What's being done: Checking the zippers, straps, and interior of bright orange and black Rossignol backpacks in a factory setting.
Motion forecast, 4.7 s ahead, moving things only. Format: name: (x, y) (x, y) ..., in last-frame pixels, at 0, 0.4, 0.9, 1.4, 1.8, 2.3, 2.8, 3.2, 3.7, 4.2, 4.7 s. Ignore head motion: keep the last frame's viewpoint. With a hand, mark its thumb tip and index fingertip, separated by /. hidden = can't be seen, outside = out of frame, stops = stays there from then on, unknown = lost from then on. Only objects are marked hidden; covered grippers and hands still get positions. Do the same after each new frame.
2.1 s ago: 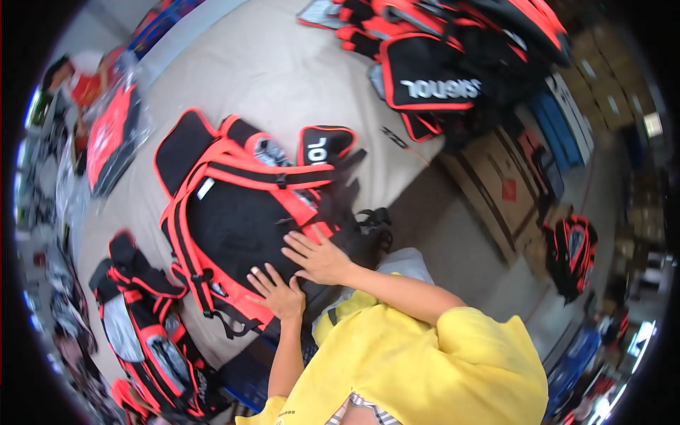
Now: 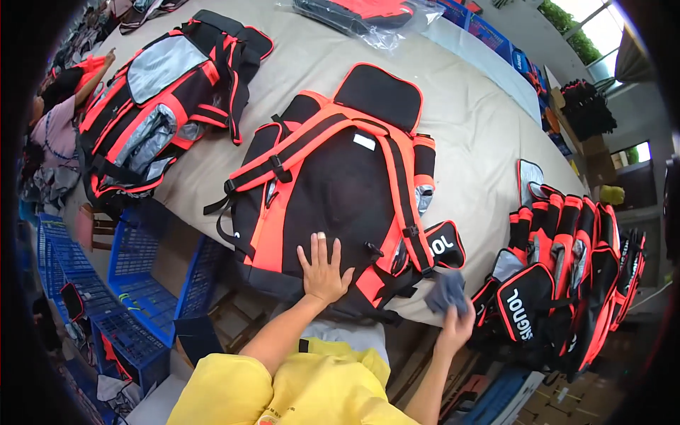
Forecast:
blue-gray cloth: (447, 292) (350, 221) (323, 248) (354, 175) (359, 197) (366, 259) (391, 382) (381, 360) hidden hidden hidden
left hand: (351, 270)/(336, 239) (347, 278)/(333, 249) (341, 287)/(328, 260) (339, 287)/(326, 261) (341, 283)/(329, 254) (345, 272)/(334, 245) (337, 256)/(328, 236) (328, 226)/(320, 208) (307, 241)/(300, 222) (315, 261)/(313, 237) (320, 259)/(316, 234)
right hand: (449, 311)/(458, 301) (352, 244)/(347, 228) (348, 241)/(344, 238) (365, 183)/(364, 180) (382, 205)/(381, 201) (390, 274)/(388, 263) (395, 384)/(399, 381) (377, 355)/(382, 352) (403, 300)/(407, 300) (410, 304)/(416, 302) (395, 308)/(403, 301)

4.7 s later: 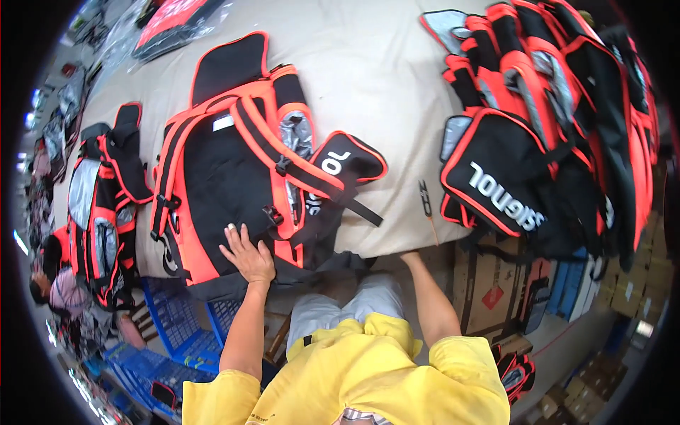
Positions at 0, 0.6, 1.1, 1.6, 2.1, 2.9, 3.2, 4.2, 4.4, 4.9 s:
black thread snips with orange cord: (425, 199) (425, 199) (425, 199) (437, 204) (229, 181) (250, 174) (260, 189) (257, 177) (256, 179) (261, 213)
left hand: (261, 243)/(241, 225) (271, 236)/(250, 217) (282, 249)/(261, 228) (266, 261)/(257, 240) (227, 180)/(223, 157) (235, 185)/(231, 159) stops
right hand: (391, 240)/(397, 227) (384, 285)/(389, 279) (423, 199)/(432, 189) (434, 202)/(434, 203) (258, 197)/(268, 192) (276, 192)/(277, 182) (279, 200)/(291, 198) (276, 193)/(285, 191) (277, 193)/(285, 192) (294, 225)/(297, 223)

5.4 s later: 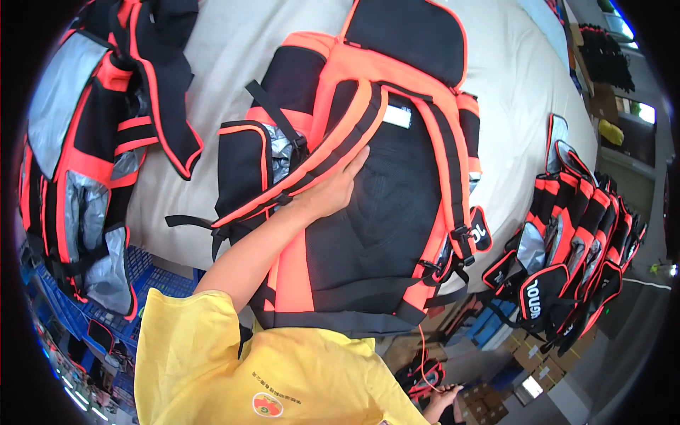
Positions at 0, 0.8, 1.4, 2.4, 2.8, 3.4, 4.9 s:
orange and black Rossignol backpack: (367, 186) (367, 186) (367, 186) (360, 186) (356, 193) (355, 192) (381, 190)
black thread snips with orange cord: (457, 389) (468, 424) outside hidden hidden hidden hidden
left hand: (349, 178)/(368, 151) (332, 287)/(324, 269) (330, 280)/(324, 263) (295, 317)/(266, 281) (297, 315)/(262, 268) (231, 261)/(219, 243) (192, 296)/(210, 306)
right hand: (465, 381)/(456, 380) (475, 317)/(464, 315) unknown

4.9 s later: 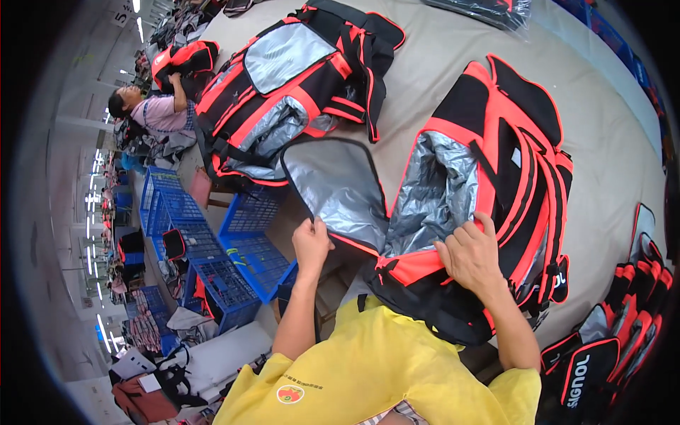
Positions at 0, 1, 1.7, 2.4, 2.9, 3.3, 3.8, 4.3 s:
orange and black Rossignol backpack: (483, 207) (462, 172) (447, 174) (446, 179) (451, 187) (454, 177) (468, 202) (487, 199)
left hand: (318, 218)/(324, 235) (333, 145)/(336, 149) (328, 144)/(344, 147) (439, 207)/(429, 196) (442, 176)/(458, 182) (464, 196)/(471, 202) (443, 245)/(451, 226) (427, 240)/(447, 227)
right hand: (438, 244)/(451, 246) (432, 231)/(437, 232) (358, 284)/(362, 266) (458, 222)/(468, 206) (450, 229)/(457, 214) (454, 166)/(490, 154) (505, 190)/(508, 175) (439, 207)/(437, 200)

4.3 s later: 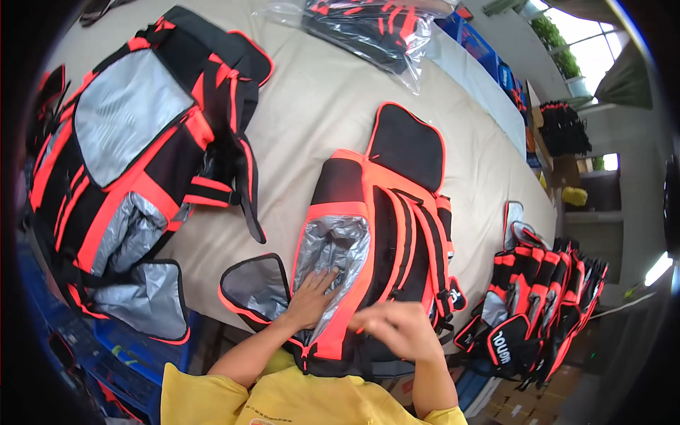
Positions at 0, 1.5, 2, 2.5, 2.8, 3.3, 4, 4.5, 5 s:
orange and black Rossignol backpack: (374, 255) (362, 253) (362, 257) (362, 257) (356, 255) (359, 258) (358, 260) stops
left hand: (323, 304)/(338, 287) (327, 256)/(331, 233) (322, 257)/(328, 233) (368, 188)/(371, 182) (417, 190)/(422, 188) (356, 163)/(360, 160) (371, 193)/(379, 186) (340, 218)/(355, 207) (350, 221)/(366, 205)
right hand: (371, 319)/(365, 310) (381, 257)/(395, 242) (379, 257)/(393, 242) (377, 252)/(390, 240) (375, 254)/(388, 241) (377, 256)/(389, 243) (372, 261)/(384, 247) (363, 266)/(373, 252) (368, 275)/(374, 263)

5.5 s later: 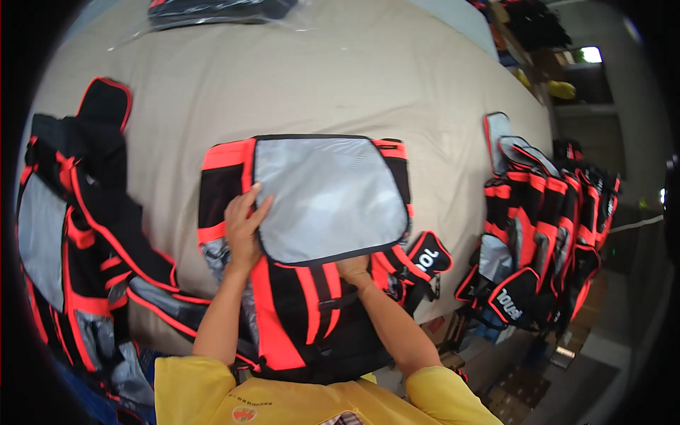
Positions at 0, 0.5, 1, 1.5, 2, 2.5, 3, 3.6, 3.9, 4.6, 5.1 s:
orange and black Rossignol backpack: (310, 253) (309, 253) (310, 242) (307, 243) (306, 248) (302, 242) (302, 236) (311, 237) (312, 239) (312, 242) (309, 230)
left hand: (261, 218)/(271, 198) (260, 200)/(261, 183) (307, 217)/(268, 178) (255, 203)/(220, 158) (205, 186)/(211, 182) (256, 227)/(251, 196) (270, 235)/(273, 209) (274, 236)/(275, 210) (276, 237)/(277, 211) (278, 233)/(279, 206) (270, 227)/(269, 201)
right hand: (328, 247)/(332, 230) (330, 241)/(337, 223) (332, 236)/(343, 213) (329, 233)/(341, 212) (334, 234)/(343, 212) (326, 233)/(338, 212) (350, 261)/(364, 234) (393, 169)/(384, 161) (400, 166)/(372, 162) (401, 166)/(378, 170) (337, 294)/(354, 268)

